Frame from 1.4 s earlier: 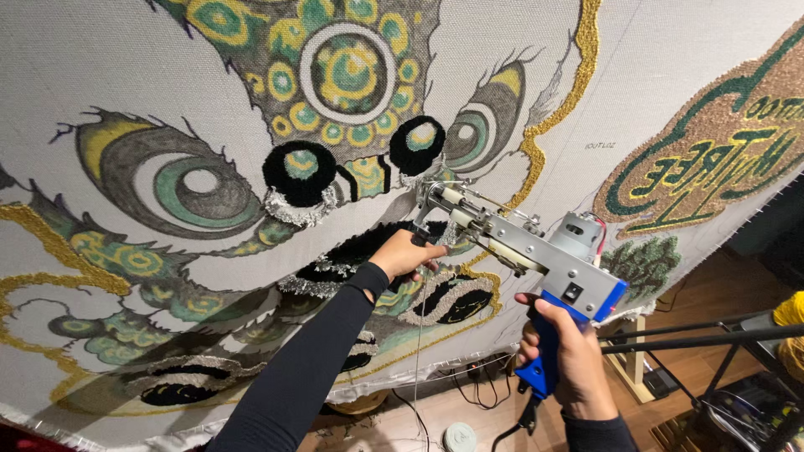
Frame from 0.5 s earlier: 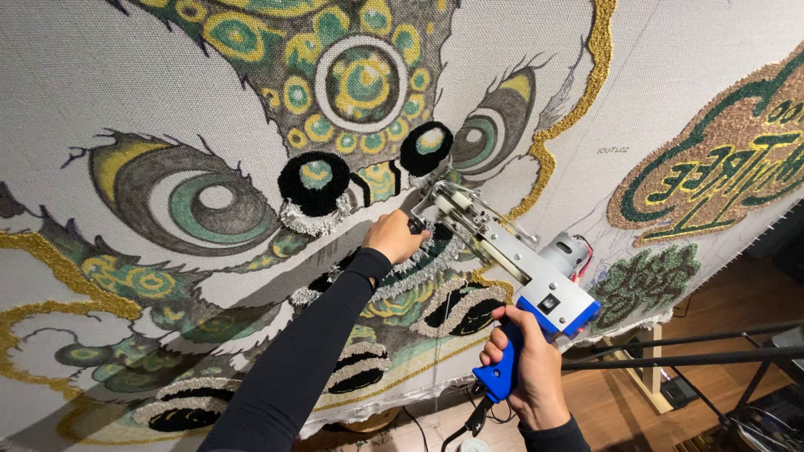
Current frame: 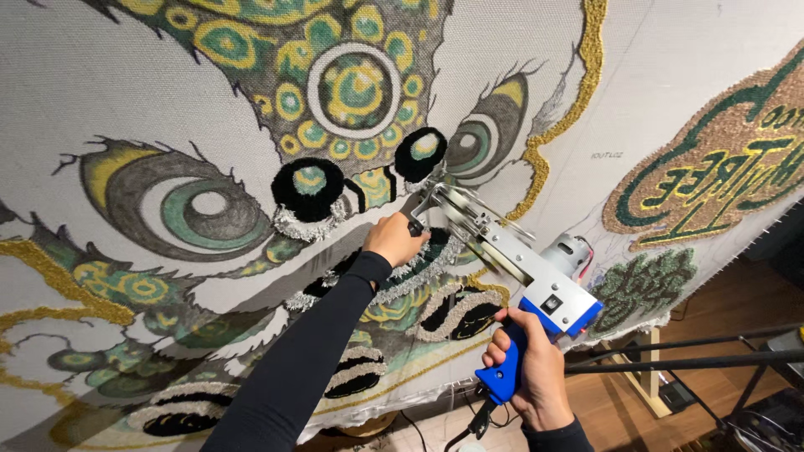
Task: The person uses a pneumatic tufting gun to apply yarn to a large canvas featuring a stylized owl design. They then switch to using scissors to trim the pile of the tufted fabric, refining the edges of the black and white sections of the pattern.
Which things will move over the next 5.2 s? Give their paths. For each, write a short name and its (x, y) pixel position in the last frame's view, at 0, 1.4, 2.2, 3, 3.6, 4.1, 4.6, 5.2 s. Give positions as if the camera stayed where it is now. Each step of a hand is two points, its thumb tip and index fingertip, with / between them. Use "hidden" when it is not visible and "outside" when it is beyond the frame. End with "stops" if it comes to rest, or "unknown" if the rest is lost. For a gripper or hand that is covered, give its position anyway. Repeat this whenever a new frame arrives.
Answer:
tufting gun with blue handle: (523, 262) (526, 259) (531, 256) (524, 254) (529, 254) (590, 264) (658, 277) (480, 228)
white yarn strand: (432, 360) (432, 360) (432, 360) (432, 360) (432, 360) (432, 360) (432, 360) (484, 364)
left hand: (430, 235)/(411, 236) (435, 229)/(419, 227) (436, 227)/(423, 210) (447, 222)/(429, 236) (451, 222)/(430, 242) (494, 241)/(497, 245) (523, 268)/(527, 274) (387, 264)/(396, 269)
right hand: (516, 311)/(499, 317) (516, 309)/(503, 311) (522, 306)/(508, 308) (523, 313)/(523, 309) (530, 318)/(528, 307) (605, 330)/(601, 333) (754, 356)/(675, 322) (517, 414)/(526, 403)

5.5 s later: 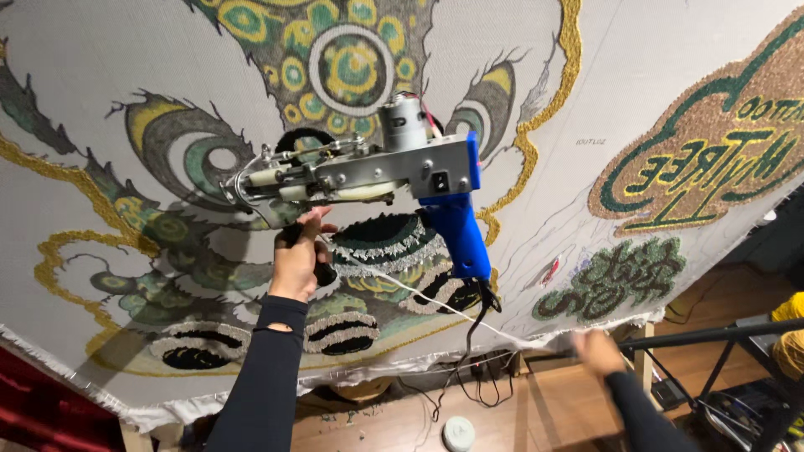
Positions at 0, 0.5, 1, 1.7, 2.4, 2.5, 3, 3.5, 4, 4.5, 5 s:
tufting gun with blue handle: (383, 172) (389, 243) (463, 231) (558, 256) (550, 258) (548, 256) (545, 254) (539, 252) (534, 249) (512, 236) (498, 234)
white yarn strand: (459, 314) (598, 148) (409, 308) stops
left hand: (315, 212)/(329, 209) (328, 252)/(329, 265) (368, 235)/(379, 240) (457, 244)/(463, 245) (465, 245)/(460, 250) (462, 245)/(459, 249) (460, 245)/(457, 252) (455, 242)/(453, 249) (449, 238)/(446, 249) (435, 226)/(434, 232) (416, 210)/(400, 208)
right hand: (556, 352)/(563, 359) (583, 81)/(566, 66) (534, 321)/(492, 284) (580, 294)/(560, 306) (561, 293)/(538, 302) (560, 291)/(536, 300) (558, 289)/(533, 300) (553, 288)/(528, 298) (544, 282)/(521, 294) (510, 266)/(501, 275) (489, 262)/(466, 269)

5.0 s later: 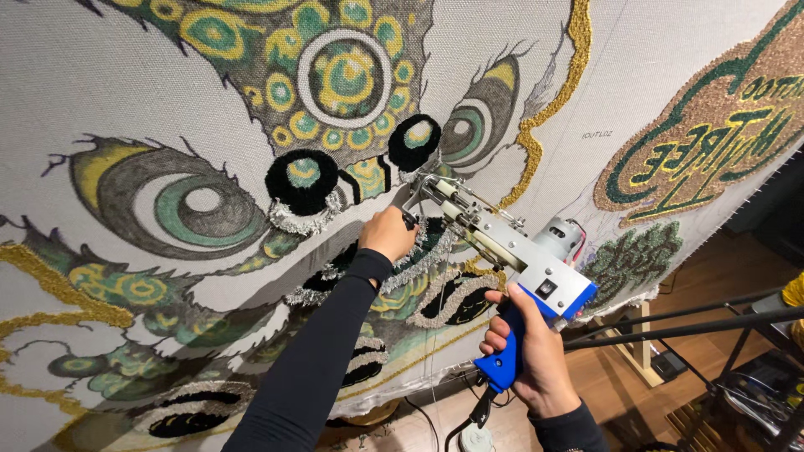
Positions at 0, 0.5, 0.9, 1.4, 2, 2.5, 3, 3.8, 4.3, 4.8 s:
tufting gun with blue handle: (515, 251) (510, 247) (509, 246) (510, 244) (510, 245) (510, 246) (511, 246) (511, 247) (558, 253) (616, 262)
left hand: (417, 230)/(398, 228) (414, 225)/(399, 224) (416, 222)/(399, 225) (417, 222)/(399, 222) (420, 222)/(402, 225) (420, 220)/(404, 223) (422, 218)/(407, 225) (428, 214)/(412, 223) (478, 234)/(472, 228) (504, 242)/(506, 242)
right hand: (515, 289)/(488, 296) (510, 284)/(490, 296) (508, 285)/(488, 296) (511, 285)/(492, 296) (509, 284)/(492, 298) (506, 289)/(492, 298) (504, 288)/(494, 300) (502, 291)/(503, 305) (568, 308)/(562, 313) (695, 319)/(611, 312)

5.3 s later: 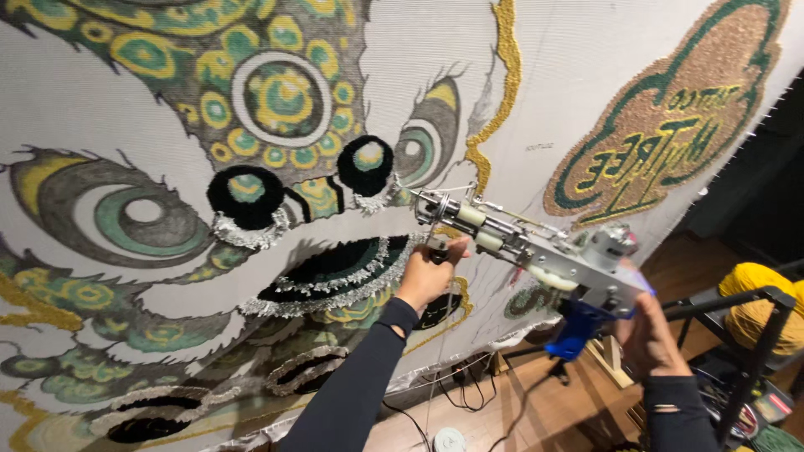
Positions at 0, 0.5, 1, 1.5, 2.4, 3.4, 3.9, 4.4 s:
tufting gun with blue handle: (546, 257) (633, 243) (711, 285) (682, 327) (655, 309) (657, 307) (655, 364) (655, 364)
left hand: (458, 253)/(468, 241) (517, 276)/(515, 268) (613, 328)/(595, 317) (599, 340)/(601, 331) (591, 336)/(598, 328) (614, 331)/(617, 328) (650, 350)/(647, 346) (638, 357)/(640, 355)
right hand: (643, 298)/(605, 264) (588, 346)/(577, 317) (638, 408)/(637, 392) (620, 414)/(632, 413) (591, 365)/(607, 371) (588, 373)/(600, 378) (606, 382)/(605, 379) (629, 379)/(624, 379)

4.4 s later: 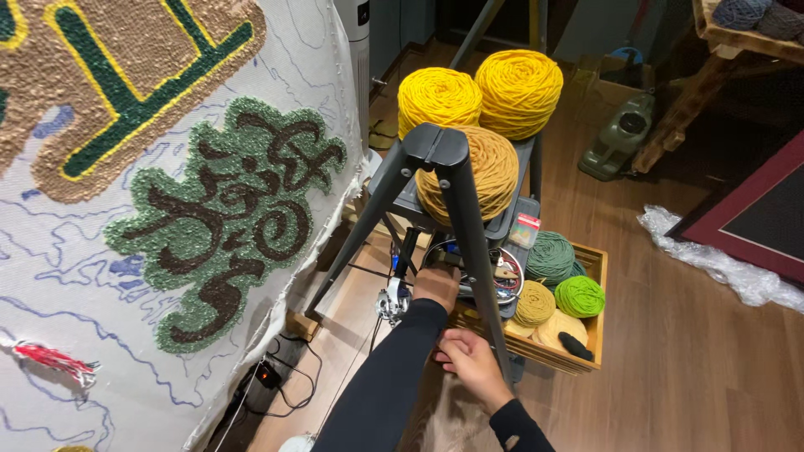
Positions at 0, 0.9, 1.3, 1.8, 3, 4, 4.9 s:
left hand: (450, 282)/(450, 275) outside unknown
right hand: (446, 341)/(442, 339) outside unknown

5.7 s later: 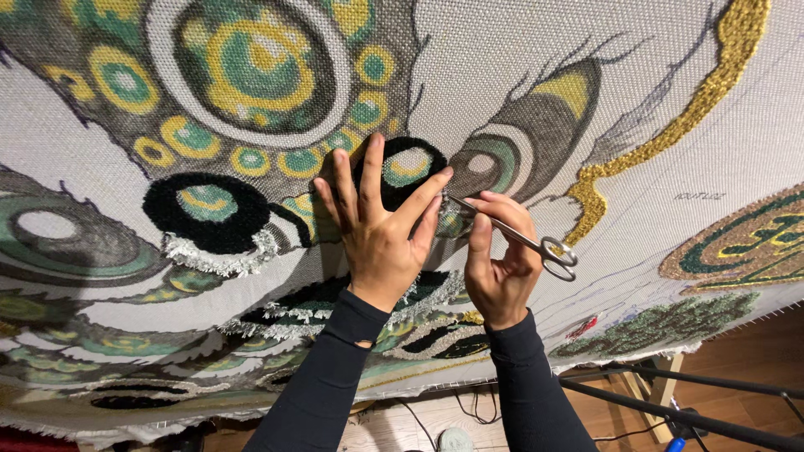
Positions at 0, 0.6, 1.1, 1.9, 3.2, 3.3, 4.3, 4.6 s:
small metal scissors: (520, 237) (509, 234) (507, 232) (508, 233) (512, 241) (511, 241) (503, 235) (515, 242)

